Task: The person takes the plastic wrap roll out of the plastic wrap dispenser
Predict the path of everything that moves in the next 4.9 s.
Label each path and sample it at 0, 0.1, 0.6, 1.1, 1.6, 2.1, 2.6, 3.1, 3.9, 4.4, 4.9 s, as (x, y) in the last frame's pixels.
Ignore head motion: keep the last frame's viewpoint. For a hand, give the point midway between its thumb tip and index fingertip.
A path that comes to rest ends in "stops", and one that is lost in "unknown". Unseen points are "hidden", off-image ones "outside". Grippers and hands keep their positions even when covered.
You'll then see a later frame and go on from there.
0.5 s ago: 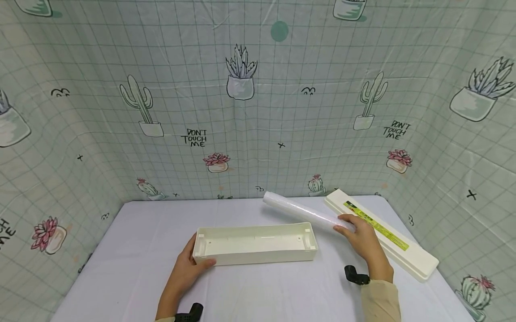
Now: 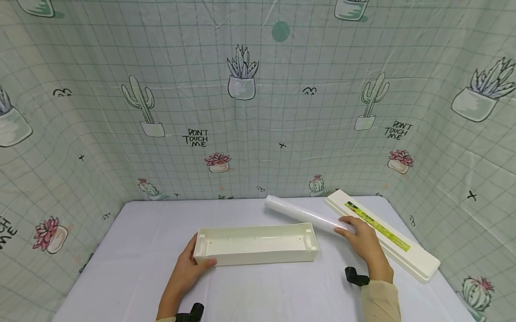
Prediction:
white plastic wrap roll: (310, 216) (310, 217) (309, 219) (306, 220) (302, 220) (301, 219) (299, 216) stops
right hand: (337, 223) (337, 223) (336, 224) (333, 224) (329, 224) (327, 221) (324, 218) stops

